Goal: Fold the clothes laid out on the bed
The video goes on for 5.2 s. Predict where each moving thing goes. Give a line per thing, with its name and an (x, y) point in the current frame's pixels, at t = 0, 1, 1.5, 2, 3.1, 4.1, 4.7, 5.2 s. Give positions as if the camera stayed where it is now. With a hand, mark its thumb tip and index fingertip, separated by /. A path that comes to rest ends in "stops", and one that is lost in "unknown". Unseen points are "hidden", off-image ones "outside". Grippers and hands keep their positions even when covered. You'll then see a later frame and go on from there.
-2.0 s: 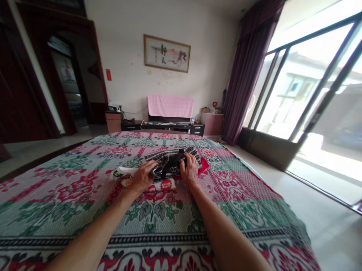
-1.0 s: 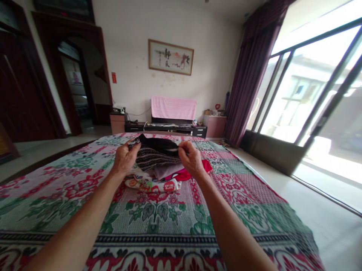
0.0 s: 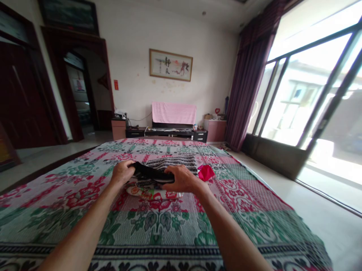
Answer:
black and white striped sweater: (161, 169) (162, 170) (164, 163) (178, 169) stops
white garment with colorful print: (154, 193) (154, 193) (154, 193) (152, 192) (131, 183) hidden (124, 181) (125, 177)
left hand: (133, 167)/(138, 165) (132, 160)/(136, 157) (139, 151)/(140, 148) (136, 183)/(134, 184) (125, 167)/(128, 171) unknown
right hand: (164, 187)/(164, 178) (185, 161)/(182, 159) (188, 147)/(189, 156) (191, 153)/(195, 142) (173, 177)/(169, 170) stops

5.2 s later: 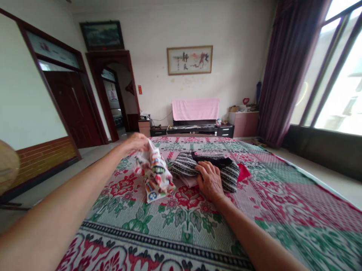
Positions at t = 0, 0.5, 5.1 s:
white garment with colorful print: (154, 173) (154, 154) (120, 167)
left hand: (145, 139)/(146, 140) (144, 121)/(144, 120) (115, 176)/(119, 169)

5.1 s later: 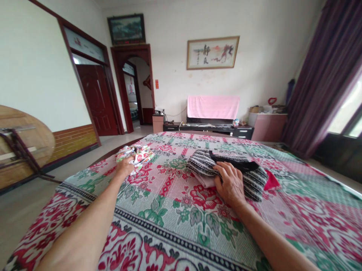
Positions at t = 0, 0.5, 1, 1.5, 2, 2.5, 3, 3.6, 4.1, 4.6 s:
black and white striped sweater: (227, 170) (227, 170) (223, 167) (214, 195) (212, 192) (190, 165) (185, 179) (160, 185) (140, 156) hidden
white garment with colorful print: (137, 157) (129, 158) (132, 158) stops
left hand: (131, 165)/(135, 159) (144, 159)/(148, 156) (176, 164)/(180, 158) (188, 175)/(188, 166) (178, 188)/(192, 183) (145, 148)/(148, 139) (160, 182)/(167, 163) (148, 145)/(149, 137) (127, 151)/(131, 142) unknown
right hand: (217, 175)/(213, 167) (209, 175)/(205, 165) (209, 174)/(200, 169) (217, 182)/(214, 182) (223, 171)/(217, 166) (234, 150)/(230, 153) (220, 179)/(215, 162) (187, 140)/(188, 144) (184, 163)/(182, 163) (182, 176)/(176, 178)

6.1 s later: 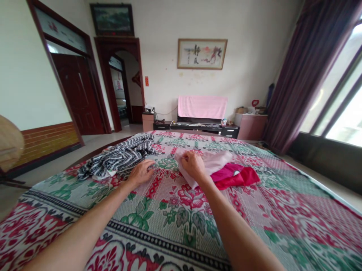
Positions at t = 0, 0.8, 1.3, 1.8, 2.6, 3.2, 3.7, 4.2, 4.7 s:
pale pink garment: (204, 163) (158, 161) (155, 152) (163, 161) (165, 166) (170, 158) stops
left hand: (154, 168)/(157, 164) (146, 148)/(144, 153) (140, 132)/(146, 134) (134, 145)/(139, 147) (151, 167)/(151, 162) (137, 152)/(137, 154) (141, 151)/(141, 156) (147, 150)/(149, 154) unknown
right hand: (184, 159)/(182, 160) (171, 165)/(174, 151) (180, 172)/(183, 154) (184, 155)/(178, 157) (170, 174)/(167, 173) (200, 148)/(201, 147) (194, 155)/(191, 155) (157, 186)/(161, 176) (166, 161)/(162, 164)

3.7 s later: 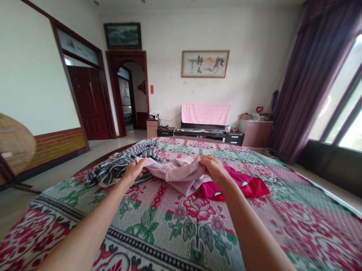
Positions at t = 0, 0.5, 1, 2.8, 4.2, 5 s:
pale pink garment: (181, 172) (179, 173) (184, 177) (182, 191) hidden (130, 161)
left hand: (147, 158)/(146, 163) (153, 158)/(155, 161) unknown
right hand: (200, 164)/(197, 164) (163, 195)/(166, 185) (172, 170)/(168, 173) (211, 162)/(211, 166) (169, 177)/(164, 173) (172, 185)/(164, 184)

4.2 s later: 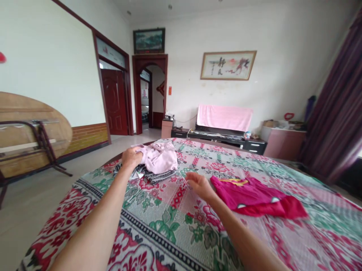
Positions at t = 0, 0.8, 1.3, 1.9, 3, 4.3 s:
pale pink garment: hidden (157, 159) (164, 166) stops
magenta garment with yellow trim: (246, 192) (246, 192) (246, 192) (256, 192) (218, 192) (209, 180)
right hand: (190, 180)/(184, 174) (192, 188)/(184, 186) (196, 184)/(189, 181) (220, 176)/(218, 175) (213, 177)/(213, 174) (211, 170)/(207, 173)

